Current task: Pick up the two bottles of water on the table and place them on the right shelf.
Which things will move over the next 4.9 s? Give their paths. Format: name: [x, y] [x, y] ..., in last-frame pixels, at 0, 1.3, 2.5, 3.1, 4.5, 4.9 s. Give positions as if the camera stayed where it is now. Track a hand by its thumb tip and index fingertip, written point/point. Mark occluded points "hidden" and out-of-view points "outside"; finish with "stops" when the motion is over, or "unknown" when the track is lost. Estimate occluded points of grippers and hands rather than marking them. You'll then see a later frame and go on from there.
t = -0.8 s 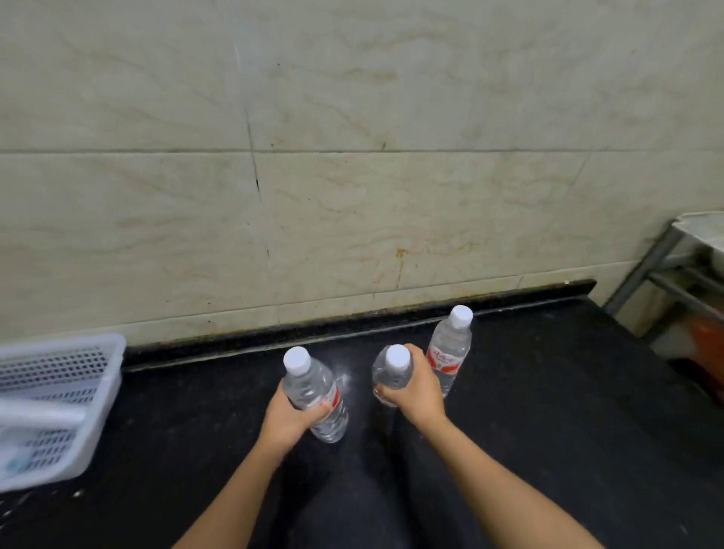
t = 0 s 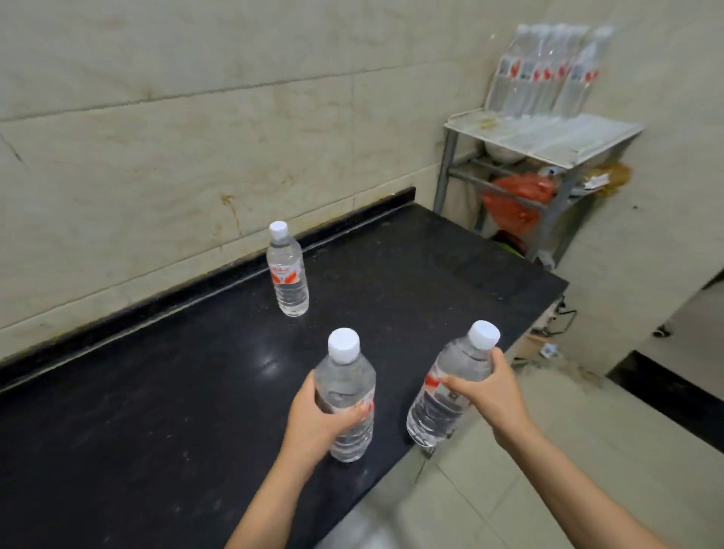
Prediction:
clear water bottle with red label: [345, 396] [691, 231] [558, 88] [547, 85] [546, 79] [546, 79]
clear water bottle with red label: [450, 385] outside [626, 81] [589, 82] [566, 81] [563, 79]
left hand: [370, 411]/[346, 373] outside/[720, 210] [602, 71]/[576, 70] [576, 74]/[559, 50] [576, 101]/[561, 87] [558, 107]/[549, 99]
right hand: [438, 382]/[463, 351] outside [643, 66]/[655, 42] [620, 65]/[601, 47] [580, 41]/[571, 37] [579, 40]/[570, 29]

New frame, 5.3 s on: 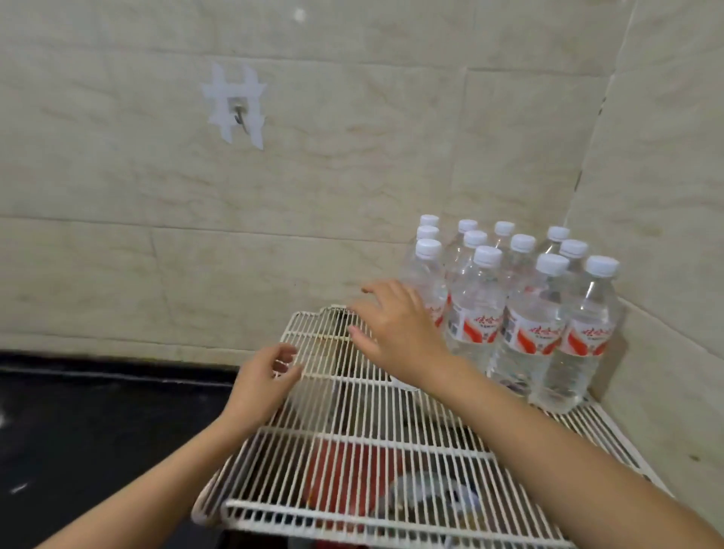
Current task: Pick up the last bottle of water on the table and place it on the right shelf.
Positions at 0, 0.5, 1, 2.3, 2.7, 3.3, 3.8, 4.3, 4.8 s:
clear water bottle with red label: hidden outside outside outside outside outside outside outside [610, 380]
left hand: [301, 360]/[299, 347] outside unknown
right hand: [355, 333]/[358, 330] [51, 474]/[52, 430] outside outside outside outside outside [420, 427]/[407, 439] [610, 299]/[630, 297]

